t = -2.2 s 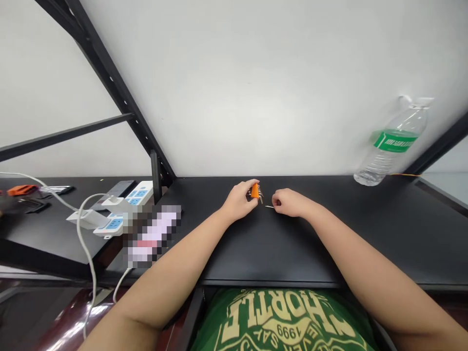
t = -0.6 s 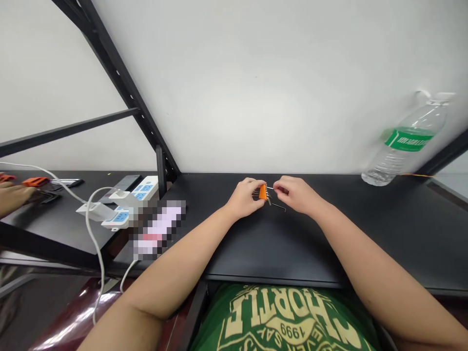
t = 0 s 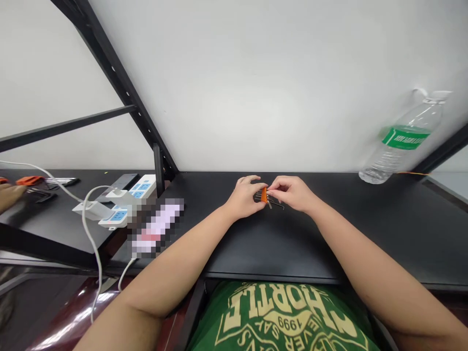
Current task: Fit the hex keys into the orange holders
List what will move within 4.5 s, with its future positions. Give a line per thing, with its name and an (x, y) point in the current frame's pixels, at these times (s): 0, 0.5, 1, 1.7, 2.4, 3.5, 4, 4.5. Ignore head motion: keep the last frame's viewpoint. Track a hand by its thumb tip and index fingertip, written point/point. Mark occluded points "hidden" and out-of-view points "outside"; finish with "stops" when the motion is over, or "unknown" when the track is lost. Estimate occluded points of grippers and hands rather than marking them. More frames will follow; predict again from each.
orange hex key holder: (264, 195) (266, 197) (260, 191) (260, 190) (261, 185) (264, 186) stops
thin silver hex key: (277, 205) (277, 205) (277, 205) (277, 205) (277, 205) (272, 190) (273, 184) (275, 184)
left hand: (264, 202)/(270, 188) (267, 204)/(276, 187) (263, 196)/(271, 182) (262, 192)/(269, 180) (260, 189)/(264, 177) (257, 193)/(265, 179) (261, 194)/(267, 181) (262, 195)/(268, 181)
right hand: (270, 192)/(272, 195) (273, 195)/(267, 180) (272, 179)/(272, 172) (184, 292)/(169, 294) (200, 293)/(201, 295) (276, 190)/(278, 190) (278, 183)/(281, 186) (279, 182)/(283, 185)

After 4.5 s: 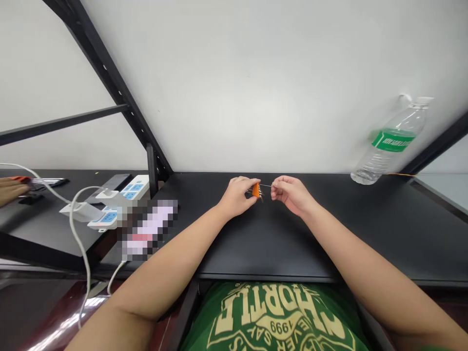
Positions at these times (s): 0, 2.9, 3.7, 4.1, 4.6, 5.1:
orange hex key holder: (255, 190) (276, 181) stops
orange hex key holder: hidden (243, 187) (251, 193) (254, 195) (254, 197) (255, 200)
left hand: (255, 196)/(261, 183) (241, 189)/(242, 190) (249, 188)/(253, 193) (253, 191)/(255, 199) (254, 191)/(257, 197) (255, 192)/(259, 195)
right hand: (271, 183)/(275, 186) (244, 250)/(225, 248) (263, 197)/(257, 193) (258, 198)/(256, 190) (257, 191)/(257, 194) (256, 196)/(258, 195)

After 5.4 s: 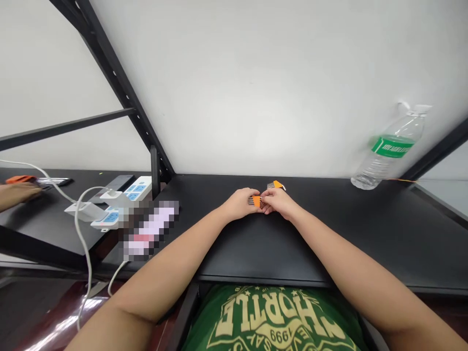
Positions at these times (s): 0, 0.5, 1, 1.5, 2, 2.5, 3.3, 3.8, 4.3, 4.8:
large silver hex key: hidden (265, 202) hidden hidden hidden (274, 198) hidden hidden hidden hidden
silver hex key: hidden hidden hidden hidden (265, 205) (270, 204) (272, 198) hidden hidden hidden
left hand: (261, 210)/(261, 198) (257, 214)/(257, 206) (258, 213)/(259, 204) (261, 212)/(262, 207) (263, 215)/(259, 211) (256, 209)/(260, 197) (259, 207)/(263, 192) (259, 206)/(266, 195) (258, 206)/(262, 191) (259, 205)/(265, 189)
right hand: (260, 201)/(260, 199) (273, 204)/(273, 203) (265, 205)/(262, 204) (264, 206)/(266, 202) (267, 207)/(269, 204) (279, 204)/(279, 198) (278, 199)/(277, 196) (269, 203)/(269, 201) (281, 201)/(275, 197) (264, 202)/(263, 199)

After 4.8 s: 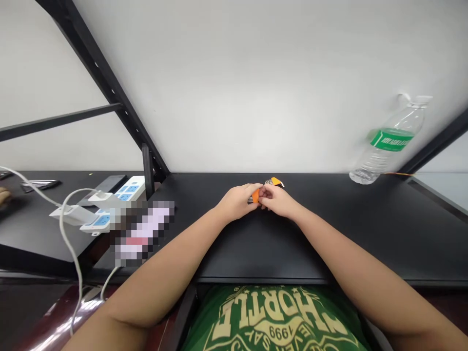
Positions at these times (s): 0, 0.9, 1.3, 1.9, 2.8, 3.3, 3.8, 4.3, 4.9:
right hand: (262, 200)/(261, 198) (274, 201)/(270, 195) (270, 196)/(267, 194) (268, 202)/(267, 199) (272, 199)/(270, 192) (274, 199)/(275, 202) (279, 195)/(275, 196) (262, 204)/(262, 205) (273, 203)/(278, 206)

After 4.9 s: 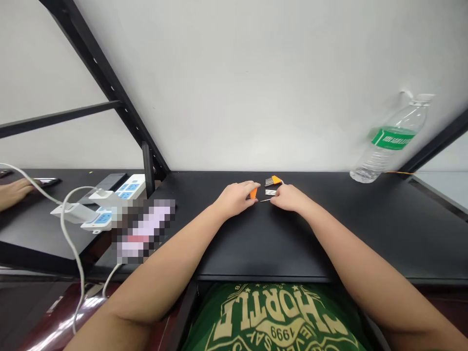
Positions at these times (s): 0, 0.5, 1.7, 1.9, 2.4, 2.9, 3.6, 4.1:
large silver hex key: hidden hidden hidden hidden hidden (274, 190) (267, 178) (264, 185)
left hand: (255, 199)/(260, 186) (256, 199)/(262, 188) (251, 199)/(254, 185) (252, 200)/(255, 185) (253, 202)/(256, 186) (255, 201)/(258, 185) (256, 192)/(251, 177) (257, 196)/(255, 180)
right hand: (274, 201)/(279, 204) (275, 196)/(267, 192) (278, 199)/(282, 200) (277, 198)/(276, 194) (274, 194)/(276, 195) (288, 193)/(286, 195) (281, 180)/(275, 181) (278, 184)/(267, 187)

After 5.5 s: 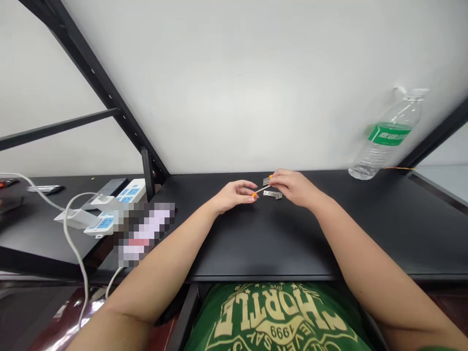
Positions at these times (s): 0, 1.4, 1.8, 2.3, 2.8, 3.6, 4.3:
orange hex key holder: (254, 195) (248, 186) (248, 186) (249, 189) (254, 195) stops
large silver hex key: (263, 189) (249, 181) (248, 179) hidden hidden hidden hidden
silver hex key: hidden (273, 192) (272, 186) (260, 186) (261, 189) (259, 189) (256, 187)
left hand: (255, 200)/(256, 188) (255, 192)/(249, 179) (254, 195)/(251, 178) (256, 198)/(253, 180) (260, 206)/(260, 186) (261, 203)/(260, 188) (260, 202)/(259, 182)
right hand: (276, 184)/(267, 188) (285, 195)/(282, 196) (283, 189)/(277, 188) (271, 186)/(262, 188) (269, 191)/(260, 193) (276, 190)/(272, 192) (283, 199)/(282, 198)

